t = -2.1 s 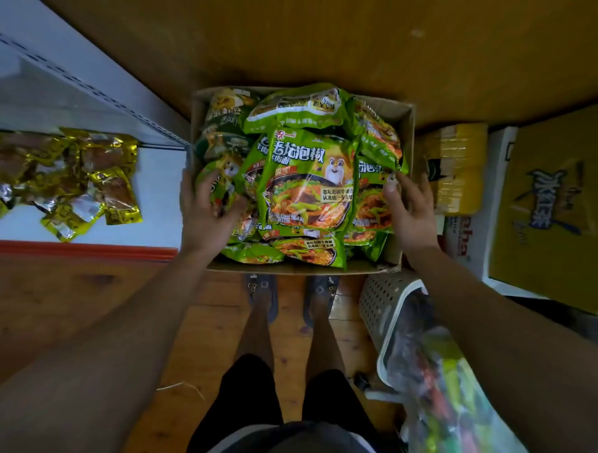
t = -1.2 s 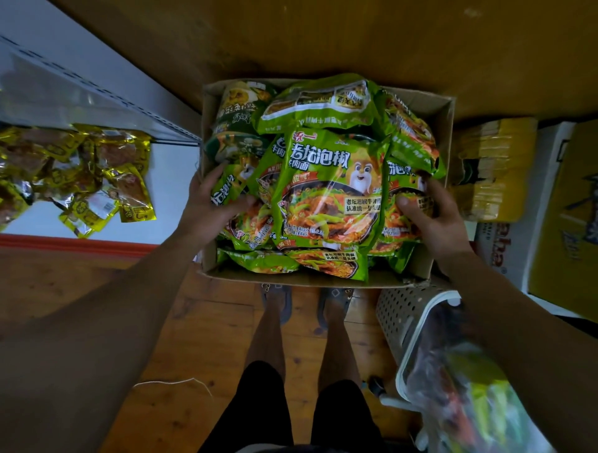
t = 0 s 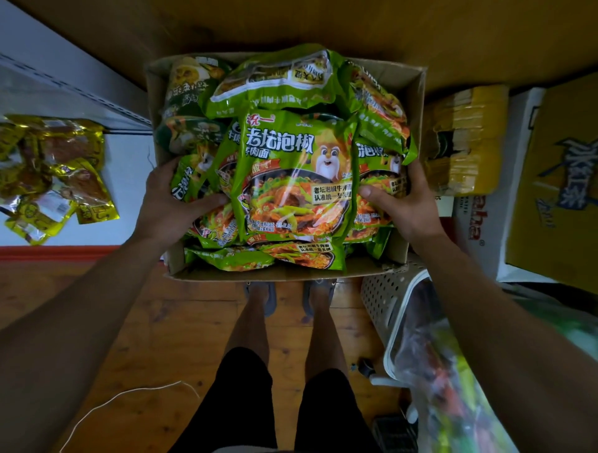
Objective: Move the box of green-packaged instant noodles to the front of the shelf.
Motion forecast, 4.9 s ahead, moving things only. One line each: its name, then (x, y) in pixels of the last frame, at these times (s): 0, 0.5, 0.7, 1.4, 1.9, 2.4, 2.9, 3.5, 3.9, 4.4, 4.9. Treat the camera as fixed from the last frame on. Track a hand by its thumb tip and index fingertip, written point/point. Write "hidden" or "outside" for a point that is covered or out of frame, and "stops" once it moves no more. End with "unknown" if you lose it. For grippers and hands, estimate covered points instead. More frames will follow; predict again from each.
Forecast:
open cardboard box of noodles: (287, 169) (288, 173) (287, 182) (254, 285) outside outside outside outside outside outside outside
green instant noodle packet: (294, 177) (295, 180) (297, 191) (269, 301) outside outside outside hidden hidden hidden hidden
green instant noodle packet: (278, 82) (274, 86) (278, 95) (224, 168) outside outside outside hidden hidden hidden hidden
green instant noodle packet: (227, 163) (227, 166) (229, 177) (155, 288) outside outside outside hidden hidden hidden hidden
green instant noodle packet: (304, 254) (304, 257) (302, 267) (270, 404) outside outside outside outside outside hidden outside
green instant noodle packet: (378, 109) (377, 112) (379, 123) (383, 208) outside outside hidden hidden hidden hidden hidden
green instant noodle packet: (378, 187) (377, 191) (378, 201) (380, 318) outside outside hidden hidden hidden hidden hidden
left hand: (229, 193)/(211, 166) (227, 199)/(201, 164) (227, 209)/(201, 172) (160, 309)/(111, 248) outside outside outside outside outside unknown
right hand: (362, 191)/(386, 153) (358, 198)/(383, 158) (358, 207)/(382, 170) (343, 356)/(379, 281) outside outside unknown

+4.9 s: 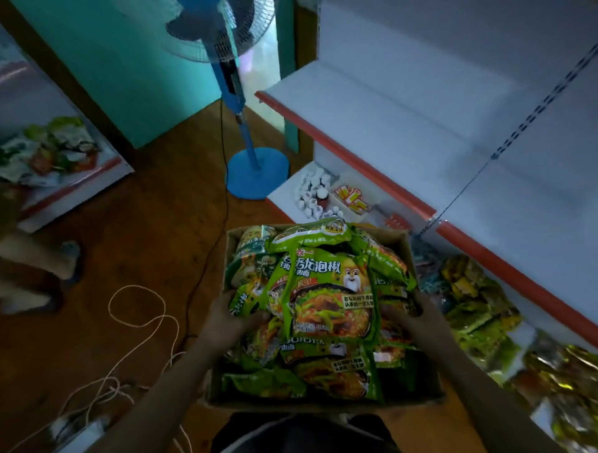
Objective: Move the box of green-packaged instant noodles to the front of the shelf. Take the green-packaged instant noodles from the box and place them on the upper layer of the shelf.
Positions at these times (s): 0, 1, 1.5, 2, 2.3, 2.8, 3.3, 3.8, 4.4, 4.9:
open cardboard box of noodles: (321, 316) (334, 309) (350, 313) (347, 321) (347, 319) (347, 319) (347, 319) (347, 319) (347, 319) hidden
green instant noodle packet: (330, 297) (337, 312) (353, 317) (346, 329) (349, 321) (350, 321) (342, 320) (316, 258) (285, 101) outside
green instant noodle packet: (310, 234) (354, 274) (368, 285) (365, 294) (366, 290) (366, 290) (364, 286) (360, 259) (347, 98) outside
green instant noodle packet: (277, 288) (320, 283) (339, 291) (332, 300) (349, 306) (349, 306) (349, 306) (349, 306) (349, 306) hidden
green instant noodle packet: (332, 369) (318, 336) (335, 337) (328, 350) (332, 335) (332, 335) (332, 335) (332, 335) (332, 335) hidden
green instant noodle packet: (384, 256) (386, 316) (396, 326) (394, 331) (390, 326) (390, 326) (390, 326) (390, 326) (390, 326) hidden
green instant noodle packet: (392, 319) (367, 342) (376, 350) (373, 359) (371, 350) (371, 350) (371, 350) (371, 350) (371, 350) hidden
left hand: (270, 316)/(257, 299) (309, 291)/(304, 279) unknown
right hand: (377, 304)/(387, 292) (362, 331)/(376, 337) (372, 334)/(381, 340) (371, 348)/(382, 355) (381, 355)/(393, 359) (378, 309)/(389, 289) (372, 300)/(377, 286) (368, 263)/(381, 262) (370, 109)/(374, 105) outside

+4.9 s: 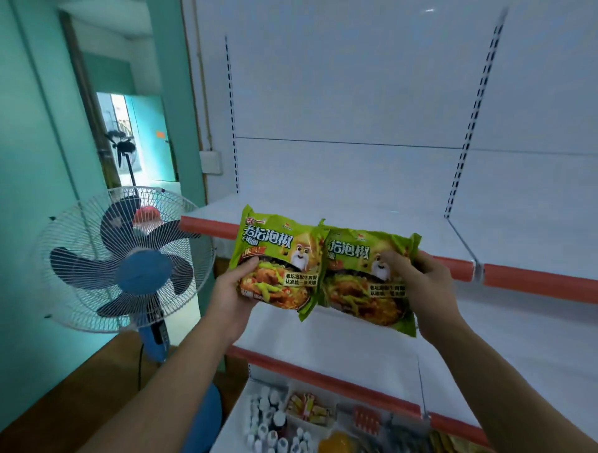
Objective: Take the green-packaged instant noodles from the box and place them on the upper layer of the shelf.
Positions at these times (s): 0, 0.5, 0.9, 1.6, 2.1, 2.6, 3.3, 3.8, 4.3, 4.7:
green instant noodle packet: (279, 262) (256, 183) (261, 185) (255, 197) (261, 183) (260, 182) (257, 176) stops
green instant noodle packet: (368, 277) (313, 196) (304, 188) (304, 190) (307, 186) (305, 185) (305, 185) (304, 180) stops
left hand: (262, 261)/(271, 251) (243, 180)/(247, 179) (249, 181)/(251, 183) (259, 208)/(261, 190) (260, 201)/(264, 179) (260, 196)/(265, 176) (262, 188)/(262, 178) (291, 185)/(292, 187) (344, 242)/(348, 244) (421, 370)/(422, 372)
right hand: (383, 250)/(379, 256) (328, 174)/(325, 179) (314, 167)/(312, 175) (302, 193)/(313, 180) (307, 189)/(318, 176) (304, 187)/(318, 180) (308, 188)/(322, 184) (326, 183)/(340, 178) (374, 195)/(381, 192) (451, 275)/(453, 276)

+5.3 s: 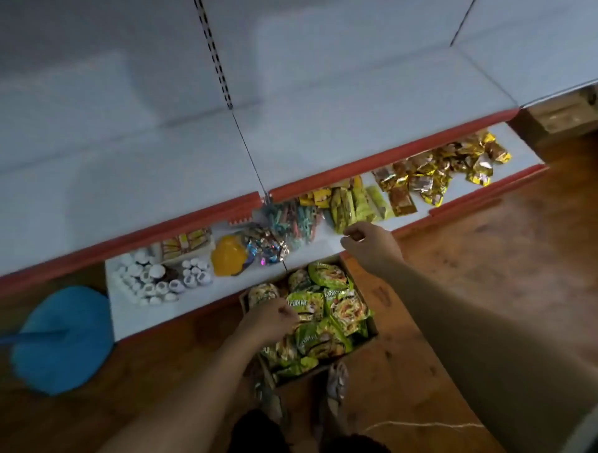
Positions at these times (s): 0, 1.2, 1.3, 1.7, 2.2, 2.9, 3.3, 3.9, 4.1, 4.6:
green instant noodle packet: (305, 309) (306, 314) (307, 315) (287, 304) (218, 272) hidden hidden hidden hidden hidden
green instant noodle packet: (322, 339) (313, 338) (314, 338) (318, 341) (294, 307) outside outside outside outside outside
left hand: (299, 313)/(296, 324) (299, 313)/(282, 305) (299, 314)/(284, 305) (279, 305)/(266, 296) (201, 275)/(195, 261) unknown
right hand: (342, 236)/(343, 231) (322, 340)/(328, 326) (322, 340)/(327, 327) (325, 343)/(334, 332) (299, 312)/(307, 305) unknown

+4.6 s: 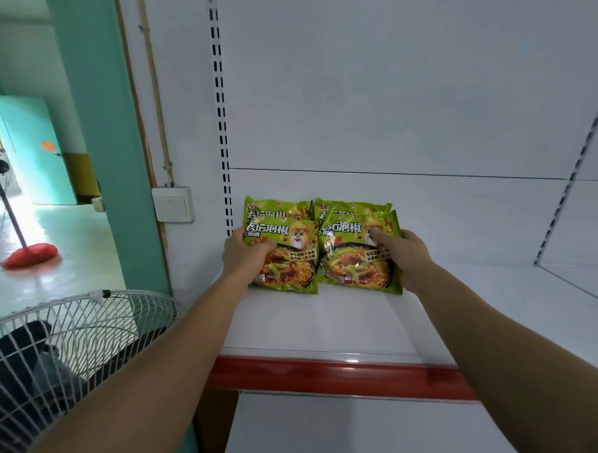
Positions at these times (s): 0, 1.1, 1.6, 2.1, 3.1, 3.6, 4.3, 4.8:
green instant noodle packet: (282, 255) (277, 235) stops
green instant noodle packet: (359, 249) (345, 227) stops
left hand: (272, 239)/(257, 228) outside outside outside outside outside outside outside
right hand: (368, 229)/(377, 234) (547, 290)/(544, 278) outside outside outside outside outside outside

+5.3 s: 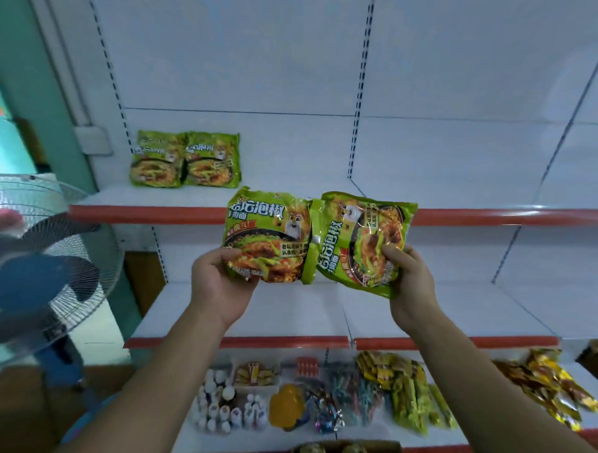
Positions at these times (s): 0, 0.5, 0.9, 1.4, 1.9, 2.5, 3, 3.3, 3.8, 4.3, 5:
green instant noodle packet: (271, 236) (174, 175) (142, 153) (148, 168) (148, 167) (145, 164) (139, 165) (139, 165) hidden hidden hidden
green instant noodle packet: (364, 243) (280, 188) (235, 163) (224, 162) (231, 174) (228, 175) (228, 173) (228, 173) (228, 173) hidden hidden
left hand: (243, 254)/(252, 238) (150, 188)/(158, 181) (127, 161)/(130, 156) (137, 175)/(134, 172) (137, 175)/(126, 166) (142, 167)/(130, 144) (202, 174)/(205, 173) (252, 220)/(257, 221) (322, 331)/(319, 332) (352, 443)/(345, 452) outside
right hand: (378, 250)/(382, 248) (279, 188)/(276, 183) (222, 164)/(221, 157) (203, 167)/(209, 161) (212, 176)/(240, 167) (216, 171)/(242, 170) (243, 165)/(259, 159) (288, 179)/(297, 176) (371, 272)/(377, 270) (409, 412)/(412, 414) outside

